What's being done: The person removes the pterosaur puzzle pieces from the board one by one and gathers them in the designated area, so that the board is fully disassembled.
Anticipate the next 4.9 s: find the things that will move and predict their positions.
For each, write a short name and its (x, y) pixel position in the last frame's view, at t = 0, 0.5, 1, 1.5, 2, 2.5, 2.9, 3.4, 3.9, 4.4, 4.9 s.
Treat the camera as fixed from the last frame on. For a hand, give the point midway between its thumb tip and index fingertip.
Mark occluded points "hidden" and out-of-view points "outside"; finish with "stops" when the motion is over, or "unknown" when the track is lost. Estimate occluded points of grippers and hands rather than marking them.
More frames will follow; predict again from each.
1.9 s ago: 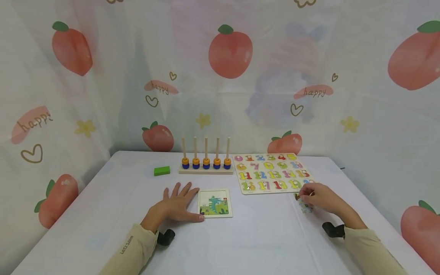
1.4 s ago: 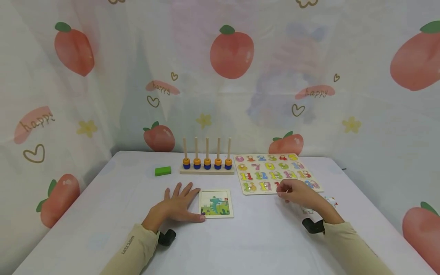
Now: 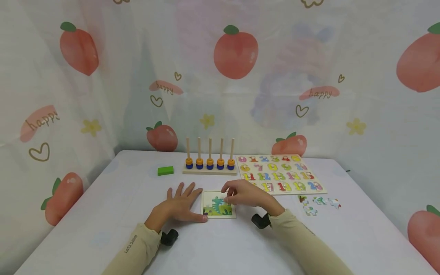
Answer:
teal jigsaw piece: (217, 202) (217, 202) (217, 202) (216, 203) (217, 202) (216, 201) (215, 199) (223, 199) (239, 196) (261, 194) (285, 190)
right hand: (232, 197) (225, 200) (223, 204) (223, 204) (224, 202) (223, 200) (223, 197) (230, 195) (248, 192) (269, 189) (293, 186)

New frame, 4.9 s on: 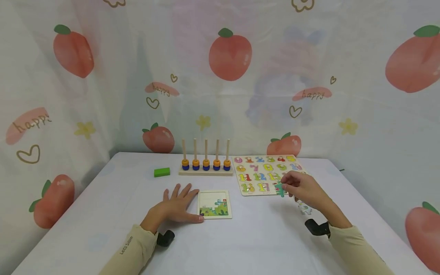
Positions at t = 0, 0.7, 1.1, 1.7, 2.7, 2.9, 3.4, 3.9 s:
teal jigsaw piece: (280, 189) (308, 191) (317, 199) (319, 209) stops
right hand: (288, 185) (315, 187) (327, 195) (326, 205) (307, 194) (294, 193) (263, 192) (242, 196)

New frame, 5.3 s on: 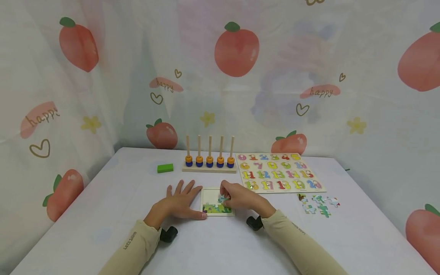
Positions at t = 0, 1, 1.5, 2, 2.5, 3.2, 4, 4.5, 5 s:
pale blue jigsaw piece with red spot: (223, 199) (234, 198) (252, 192) (274, 190) (298, 188) (330, 202) (338, 211) stops
right hand: (230, 199) (242, 193) (260, 189) (281, 188) (308, 186) (340, 198) (349, 207) (348, 207) (346, 198)

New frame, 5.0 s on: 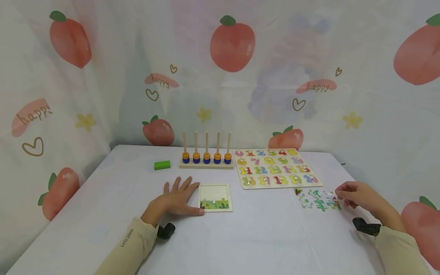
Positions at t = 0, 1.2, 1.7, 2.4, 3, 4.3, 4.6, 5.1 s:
green corner jigsaw piece with purple spot: (205, 204) (205, 204) (205, 204) (205, 204) (205, 204) (204, 203) (205, 201) (217, 201)
right hand: (342, 192) (285, 179) (254, 176) (217, 185) (214, 200) (212, 197) (213, 196) (224, 194)

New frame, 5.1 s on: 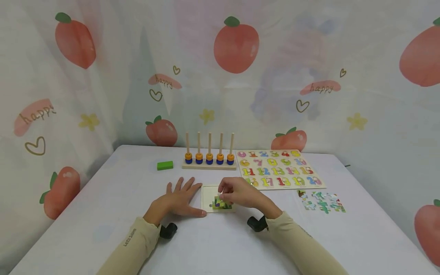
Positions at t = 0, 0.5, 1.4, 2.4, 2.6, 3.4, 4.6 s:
green corner jigsaw piece with purple spot: (219, 202) (232, 200) (258, 199) (293, 203) (301, 208) (316, 218) (316, 217)
right hand: (227, 195) (240, 194) (266, 194) (301, 198) (308, 203) (323, 212) (311, 204)

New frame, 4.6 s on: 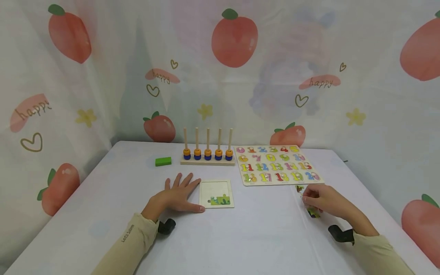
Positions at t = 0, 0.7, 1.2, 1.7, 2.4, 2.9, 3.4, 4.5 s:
green and light blue jigsaw piece: (215, 201) (215, 201) (215, 201) (215, 201) (215, 201) (214, 201) (215, 200) (224, 198)
right hand: (309, 200) (270, 194) (247, 193) (234, 193) (224, 199) (226, 200) (226, 198) (235, 194)

